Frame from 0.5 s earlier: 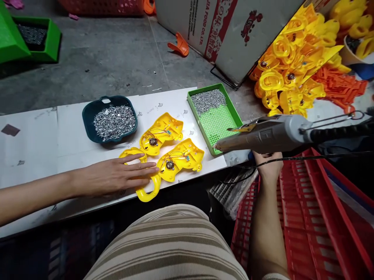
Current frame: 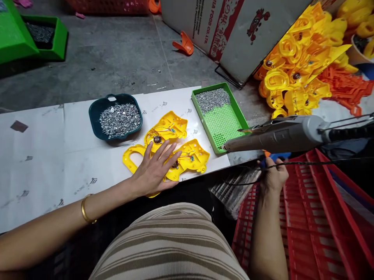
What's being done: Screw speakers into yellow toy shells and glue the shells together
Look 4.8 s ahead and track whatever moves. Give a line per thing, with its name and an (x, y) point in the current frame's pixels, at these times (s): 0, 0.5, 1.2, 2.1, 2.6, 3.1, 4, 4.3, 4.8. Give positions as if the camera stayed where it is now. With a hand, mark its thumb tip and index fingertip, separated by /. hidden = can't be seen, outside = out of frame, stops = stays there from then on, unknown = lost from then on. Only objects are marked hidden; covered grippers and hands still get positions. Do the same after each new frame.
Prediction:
yellow toy shell: (176, 163) (168, 166) (167, 164) (166, 166) (166, 166) (165, 168) (171, 165) stops
blue hot glue gun: (275, 158) (277, 206) (233, 174) (230, 173) (231, 174) (230, 176) (232, 152) (224, 145) (216, 141)
left hand: (178, 181)/(181, 153) (190, 182)/(188, 145) (196, 177)/(195, 146) (197, 177)/(196, 146) (198, 176)/(197, 146) (198, 177)/(196, 146) (187, 136)/(175, 106) (190, 144)/(186, 112) (190, 144)/(188, 113)
right hand: (270, 156)/(273, 159) (244, 206)/(239, 194) (227, 185)/(221, 188) (224, 186)/(225, 191) (225, 188)/(230, 194) (223, 189)/(228, 194) (223, 167)/(219, 168) (216, 158)/(214, 157) (209, 151)/(206, 152)

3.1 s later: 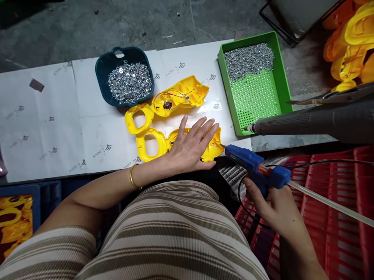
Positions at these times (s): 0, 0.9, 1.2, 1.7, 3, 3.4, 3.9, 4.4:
yellow toy shell: (169, 103) (176, 105) (181, 109) (181, 110) (179, 110) (179, 111) (179, 111) (174, 112)
blue hot glue gun: (257, 166) (270, 138) (258, 127) (246, 121) (246, 118) (246, 118) (246, 117) (369, 235)
left hand: (215, 161)/(217, 125) (208, 112)/(197, 69) (209, 122)/(211, 79) (209, 122)/(213, 80) (209, 124)/(214, 80) (209, 125)/(213, 80) (209, 124)/(213, 79) (208, 124)/(212, 85)
right hand: (244, 179)/(247, 184) (250, 154)/(242, 155) (243, 142)/(238, 141) (234, 133)/(229, 134) (233, 133)/(234, 146) (233, 131)/(236, 148) (232, 132)/(231, 144) (304, 218)/(288, 194)

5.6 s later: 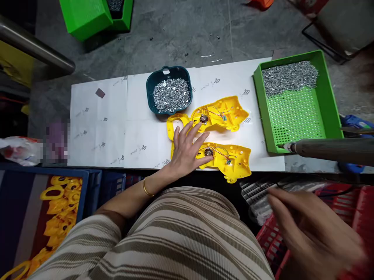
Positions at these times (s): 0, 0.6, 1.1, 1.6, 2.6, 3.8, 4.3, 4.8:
yellow toy shell: (213, 156) (212, 157) (211, 158) (212, 160) (210, 159) (210, 162) (209, 161) (207, 162)
left hand: (212, 156)/(209, 134) (212, 155)/(210, 134) (250, 165)/(250, 162) (243, 164)/(241, 164) (242, 167)/(239, 167) (243, 171)/(237, 169) (241, 168)/(237, 167) (238, 172)/(236, 169)
right hand: (266, 196)/(268, 190) (232, 156)/(230, 151) (256, 167)/(257, 157) (256, 167)/(255, 161) (250, 176)/(249, 162) (246, 178)/(245, 162) (247, 169)/(237, 157) (242, 171)/(236, 159)

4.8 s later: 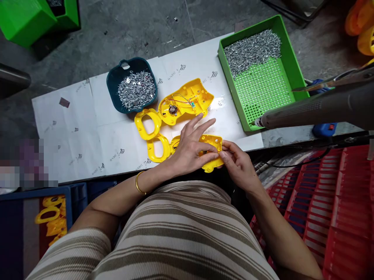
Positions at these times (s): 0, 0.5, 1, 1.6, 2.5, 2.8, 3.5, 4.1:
yellow toy shell: (175, 108) (175, 108) (175, 108) (176, 108) (178, 107) (179, 106) (182, 107) (185, 109)
yellow toy shell: (187, 151) (184, 161) (183, 160) (183, 150) stops
left hand: (217, 154)/(216, 151) (218, 159)/(221, 147) (218, 146)/(215, 141) (164, 108)/(161, 98) (167, 101)/(167, 104) (187, 102)/(186, 90) (202, 99)/(206, 98) (205, 94)/(203, 99)
right hand: (219, 152)/(216, 142) (214, 156)/(209, 146) (211, 144)/(206, 141) (174, 92)/(174, 93) (178, 91)/(176, 94) (203, 88)/(202, 88) (208, 90)/(205, 92) (220, 86)/(213, 81)

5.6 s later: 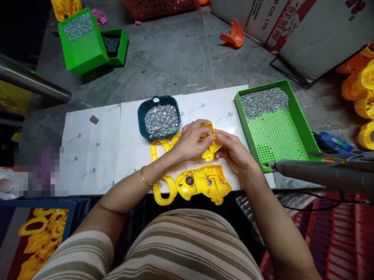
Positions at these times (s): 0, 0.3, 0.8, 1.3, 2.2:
yellow toy shell: (190, 143) (188, 143) (185, 153) (179, 164) (193, 189)
left hand: (209, 136)/(209, 141) (209, 138)/(209, 142) (215, 142)/(218, 126) (213, 145)/(216, 131) (179, 200)/(175, 195)
right hand: (214, 134)/(207, 130) (212, 136)/(206, 132) (213, 138)/(203, 127) (209, 142)/(199, 139) (240, 184)/(236, 173)

